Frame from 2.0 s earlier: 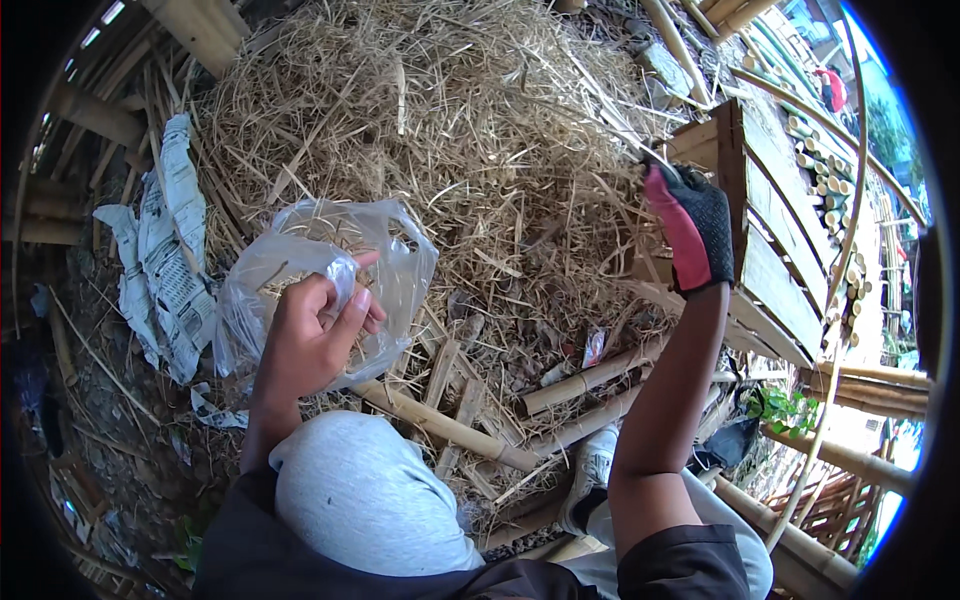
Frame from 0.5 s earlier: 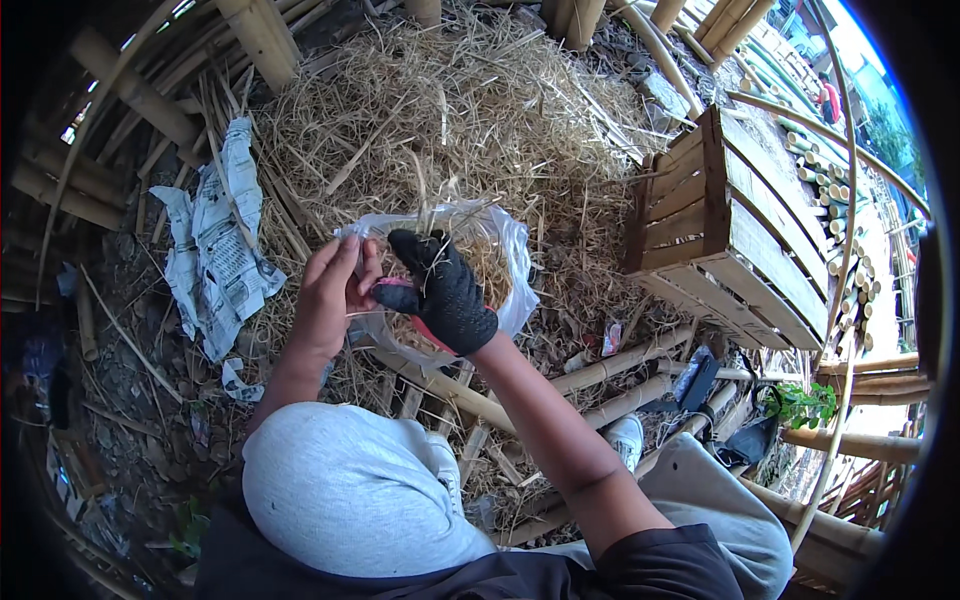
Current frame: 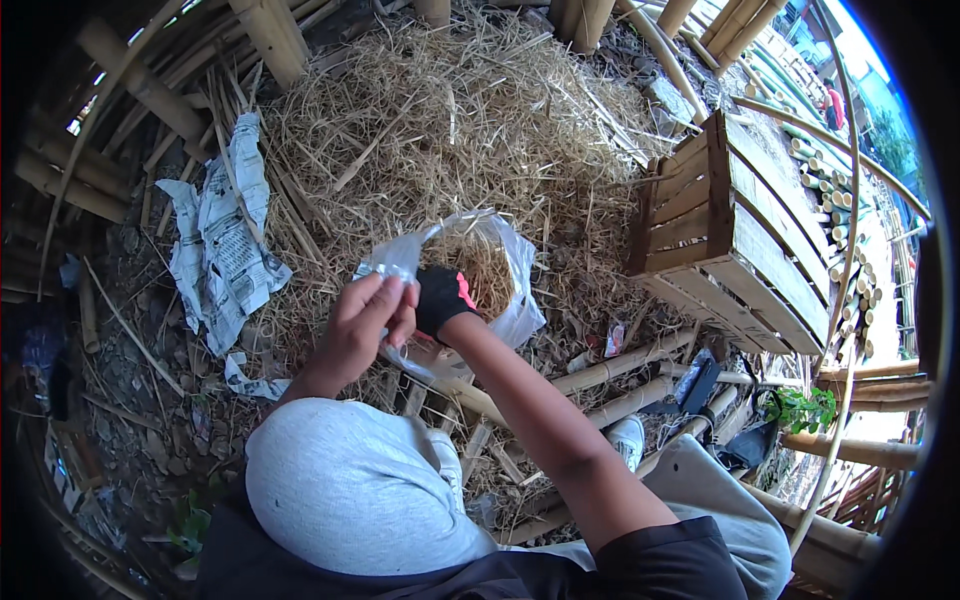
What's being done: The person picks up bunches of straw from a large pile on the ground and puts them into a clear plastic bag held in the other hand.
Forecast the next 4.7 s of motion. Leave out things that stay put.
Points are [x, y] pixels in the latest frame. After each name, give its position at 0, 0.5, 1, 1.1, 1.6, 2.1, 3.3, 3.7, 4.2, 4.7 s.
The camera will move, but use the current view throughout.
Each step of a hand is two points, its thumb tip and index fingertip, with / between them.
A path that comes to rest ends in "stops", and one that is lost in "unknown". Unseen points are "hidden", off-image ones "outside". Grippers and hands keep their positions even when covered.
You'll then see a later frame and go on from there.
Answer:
clear plastic bag: [458, 292] [452, 290] [458, 288] [455, 286] [454, 288] [455, 292] [440, 284] [436, 291] [431, 281] [426, 284]
bunch of straw: hidden hidden hidden hidden [522, 213] [624, 178] [423, 263] hidden hidden hidden
left hand: [403, 279]/[415, 306] [365, 258]/[384, 283] [376, 273]/[394, 302] [381, 275]/[397, 305] [382, 287]/[400, 317] [386, 291]/[404, 320] [359, 257]/[381, 284] [350, 268]/[370, 294] [346, 254]/[360, 281] [340, 258]/[356, 283]
right hand: [394, 305]/[407, 299] [656, 203]/[589, 180] [553, 233]/[581, 228] [523, 220]/[564, 196] [515, 214]/[524, 214] [625, 176]/[619, 176] [417, 285]/[428, 275] [399, 282]/[411, 274] [520, 372]/[530, 353] [482, 364]/[471, 344]

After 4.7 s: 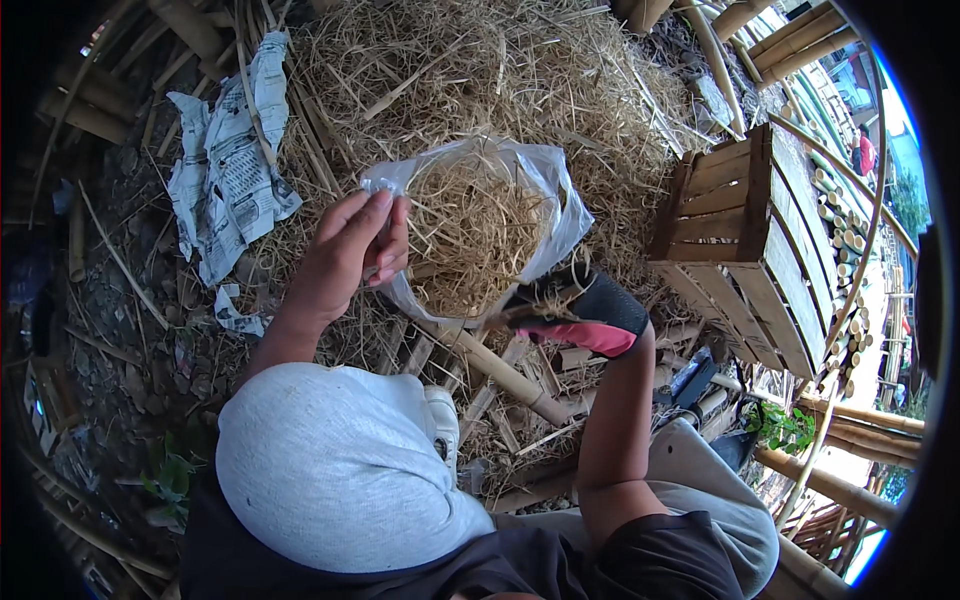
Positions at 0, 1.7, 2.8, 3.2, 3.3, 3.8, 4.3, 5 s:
clear plastic bag: [475, 229] [455, 265] [443, 219] [437, 207] stops
long thin bamboo strip: [408, 82] [415, 79] [692, 34] [739, 57] [733, 47] [332, 107] [218, 120] [240, 96]
left hand: [383, 185]/[397, 216] [483, 334]/[473, 349] [354, 221]/[351, 222] [352, 213]/[349, 191] [355, 210]/[351, 184] [358, 138]/[370, 92] [233, 123]/[234, 108] [264, 34]/[249, 40]
right hand: [518, 326]/[508, 303] [369, 111]/[375, 71] [904, 191]/[892, 155] [852, 144]/[844, 131] [868, 175]/[862, 158] [655, 160]/[637, 146] [489, 194]/[465, 200] [535, 203]/[502, 208]

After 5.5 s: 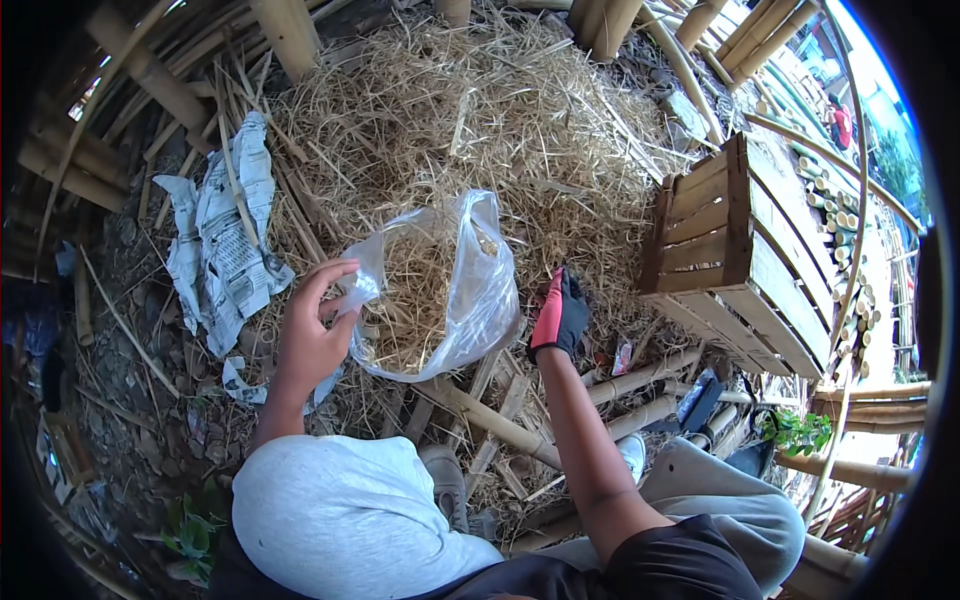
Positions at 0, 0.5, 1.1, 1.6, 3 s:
clear plastic bag: [432, 288] [476, 319] [478, 314] [463, 316] [434, 292]
large bunch of straw: hidden hidden [480, 189] [540, 138] [608, 147]
left hand: [357, 305]/[359, 261] [406, 372]/[422, 338] [405, 374]/[430, 344] [397, 360]/[407, 335] [371, 309]/[371, 291]
right hand: [561, 263]/[557, 268] [490, 180]/[492, 142] [481, 193]/[484, 192] [585, 121]/[567, 112] [637, 137]/[635, 133]

